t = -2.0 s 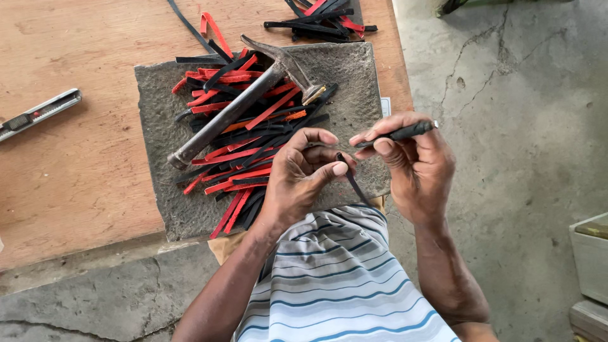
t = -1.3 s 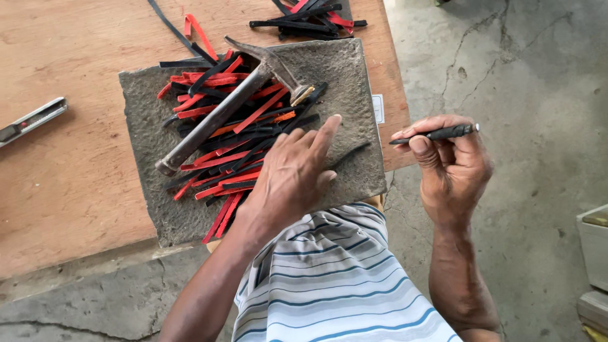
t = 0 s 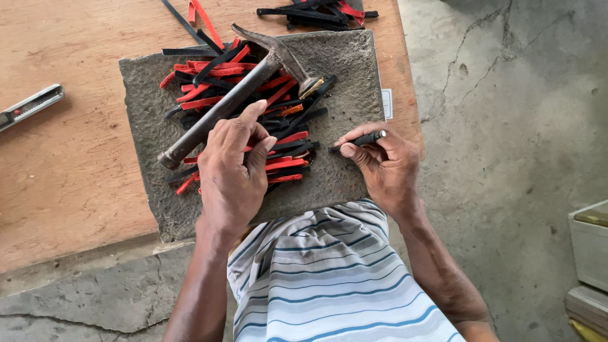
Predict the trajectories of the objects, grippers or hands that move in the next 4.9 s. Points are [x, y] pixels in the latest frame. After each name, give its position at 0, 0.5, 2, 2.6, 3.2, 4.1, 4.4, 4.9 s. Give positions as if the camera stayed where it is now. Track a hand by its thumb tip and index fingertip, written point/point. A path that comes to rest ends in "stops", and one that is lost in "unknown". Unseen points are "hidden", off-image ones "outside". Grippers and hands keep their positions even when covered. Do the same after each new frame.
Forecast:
metal hammer: [235, 97] [235, 97] [251, 126] [266, 141] [244, 100] stops
black-handled punch tool: [361, 142] [362, 140] [347, 145] [346, 147] [369, 143] [407, 147] [390, 150] [434, 151]
black strip: [336, 149] [335, 150] [372, 142] [376, 137] [354, 174] [365, 167] [342, 151] [374, 136]
left hand: [272, 140]/[262, 102] [249, 127]/[246, 105] [245, 138]/[287, 99] [251, 154]/[307, 111] [334, 167]/[335, 150] [342, 164]/[344, 152] [345, 159]/[345, 148] [370, 147]/[366, 134]
right hand: [344, 147]/[347, 140] [346, 142]/[350, 137] [331, 153]/[335, 141] [330, 152]/[336, 142] [346, 152]/[355, 141] [388, 154]/[400, 138] [367, 153]/[380, 142] [410, 147]/[421, 132]

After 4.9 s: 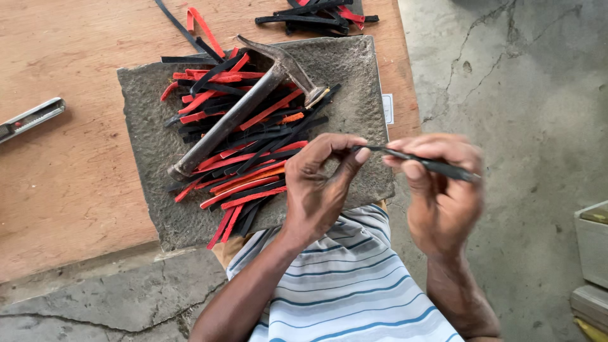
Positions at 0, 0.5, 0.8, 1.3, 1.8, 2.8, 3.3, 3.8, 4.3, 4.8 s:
metal hammer: [240, 108] [240, 108] [240, 108] [238, 109] [237, 109] [227, 94] [251, 131] [279, 143] [257, 136] [249, 113]
black-handled punch tool: [432, 165] [392, 153] [375, 153] [368, 152] [368, 152] [358, 151] [349, 151] [350, 150] [353, 154] [363, 161]
black strip: [372, 148] [351, 160] [344, 160] [343, 161] [341, 162] [338, 164] [375, 149] [383, 141] [383, 144] [336, 174]
left hand: [368, 158]/[365, 144] [341, 170]/[339, 155] [335, 172]/[337, 155] [237, 130]/[213, 101] [239, 131]/[218, 109] [221, 116]/[210, 93] [223, 152]/[238, 111] [253, 157]/[296, 95] [237, 150]/[284, 113] [336, 184]/[334, 165]
right hand: [408, 162]/[420, 145] [374, 151]/[382, 144] [356, 154]/[365, 147] [350, 157]/[357, 150] [348, 159]/[354, 152] [347, 160]/[346, 154] [336, 160]/[337, 151] [336, 158]/[339, 152] [338, 159]/[341, 153] [342, 171]/[347, 160]

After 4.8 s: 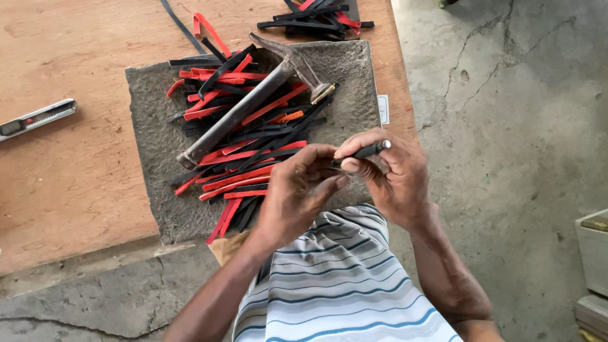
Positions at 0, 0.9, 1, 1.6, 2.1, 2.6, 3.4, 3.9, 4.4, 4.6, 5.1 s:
metal hammer: [249, 103] [249, 103] [249, 103] [249, 103] [249, 103] [249, 103] [249, 103] [249, 103] [249, 103] [250, 101] [235, 86]
black-handled punch tool: [365, 152] [454, 187] [429, 168] [392, 145] [427, 140] [440, 141] [380, 151] [367, 153] [359, 158] [351, 156] [347, 158]
black strip: [338, 167] [365, 151] [364, 127] [331, 10] stops
red strip: hidden hidden hidden hidden hidden [372, 156] [345, 161] [340, 161] [368, 157] stops
left hand: [339, 176]/[336, 158] [342, 147]/[341, 142] [339, 113]/[337, 108] [304, 154]/[301, 146] [351, 151]/[358, 139] [364, 162]/[356, 153] [333, 170]/[330, 153] [319, 172]/[326, 150] [268, 132]/[265, 115] [259, 121]/[235, 100] [254, 90]/[231, 85]
right hand: [344, 162]/[349, 152] [430, 196]/[440, 173] [410, 174]/[415, 157] [380, 149]/[382, 143] [420, 142]/[414, 136] [422, 145]/[424, 139] [361, 156]/[366, 148] [350, 157]/[354, 150] [341, 160]/[347, 153] [334, 162]/[340, 155] [333, 164]/[333, 154]

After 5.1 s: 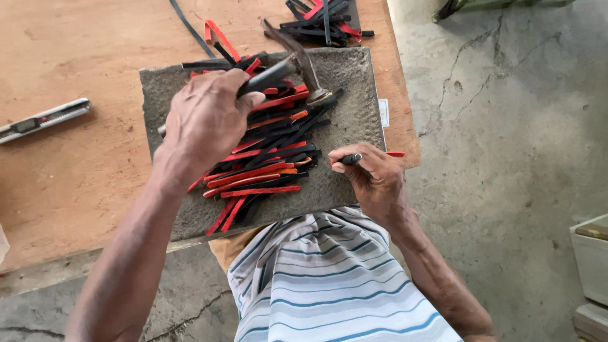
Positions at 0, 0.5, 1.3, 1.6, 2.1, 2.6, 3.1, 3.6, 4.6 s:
metal hammer: [242, 88] [267, 147] [273, 150] [255, 91] [246, 102] stops
black-handled punch tool: [349, 159] [351, 160] [353, 165] [374, 144] [378, 140] [425, 124] [454, 139] [410, 153] [361, 146]
red strip: [371, 157] [377, 157] [380, 162] [350, 158] [343, 192] [341, 189] [359, 160] [369, 150] [337, 155]
left hand: [261, 93]/[239, 89] [259, 154]/[299, 112] [284, 157]/[310, 109] [283, 96]/[277, 60] [343, 159]/[345, 152] [353, 163]/[356, 158] [348, 176]/[357, 126] [352, 163]/[359, 100] [285, 140]/[284, 98]
right hand: [335, 165]/[335, 155] [337, 164]/[339, 158] [345, 169]/[341, 154] [355, 152]/[353, 146] [353, 145]/[359, 135] [409, 128]/[408, 120] [436, 141]/[438, 134] [394, 157]/[396, 149] [344, 153]/[346, 145]

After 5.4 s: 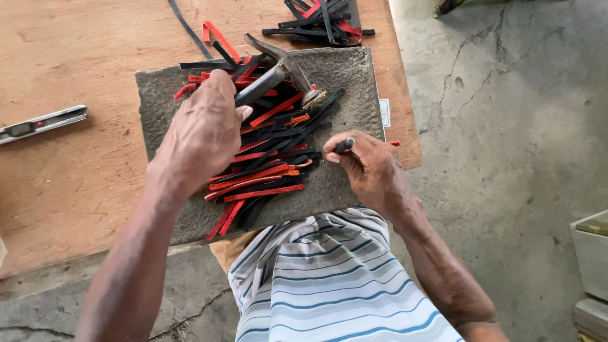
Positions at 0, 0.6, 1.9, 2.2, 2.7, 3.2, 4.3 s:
metal hammer: [237, 100] [239, 119] [222, 100] stops
black-handled punch tool: [342, 146] [343, 143] [344, 143] [360, 147] [364, 156] [378, 140] [368, 145]
red strip: [366, 148] [365, 147] [364, 144] [332, 157] [330, 165] [350, 162] [377, 141]
left hand: [245, 110]/[226, 100] [264, 134]/[272, 87] [245, 96]/[238, 65] [317, 174]/[317, 159] [332, 173]/[333, 165] [339, 164]/[337, 153] [242, 116]/[227, 97]
right hand: [330, 156]/[331, 150] [330, 152]/[331, 148] [328, 155]/[328, 151] [339, 158]/[340, 148] [343, 166]/[344, 155] [359, 148]/[360, 140] [350, 149]/[353, 145]

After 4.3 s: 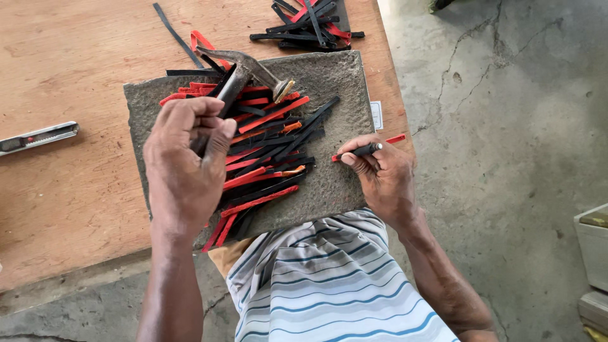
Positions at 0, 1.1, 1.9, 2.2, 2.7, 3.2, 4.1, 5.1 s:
metal hammer: [215, 112] [210, 91] [251, 128] [253, 129] [238, 112] [225, 113] stops
black-handled punch tool: [361, 151] [344, 156] [348, 152] [347, 153] [348, 151] [366, 145] [383, 138] [387, 150]
red strip: [371, 147] [369, 144] [370, 139] [369, 139] [369, 139] [335, 159] [359, 180] [317, 3]
left hand: [232, 126]/[217, 108] [227, 98]/[220, 85] [286, 140]/[305, 96] [273, 135]/[314, 87] [266, 106]/[268, 65] [337, 171]/[335, 153] [339, 166]/[340, 152] [320, 149]/[317, 150]
right hand: [344, 156]/[347, 152] [330, 161]/[333, 152] [334, 159]/[336, 152] [334, 159]/[336, 153] [334, 158]/[337, 150] [345, 158]/[351, 148] [369, 144]/[367, 136] [371, 155]/[376, 147]

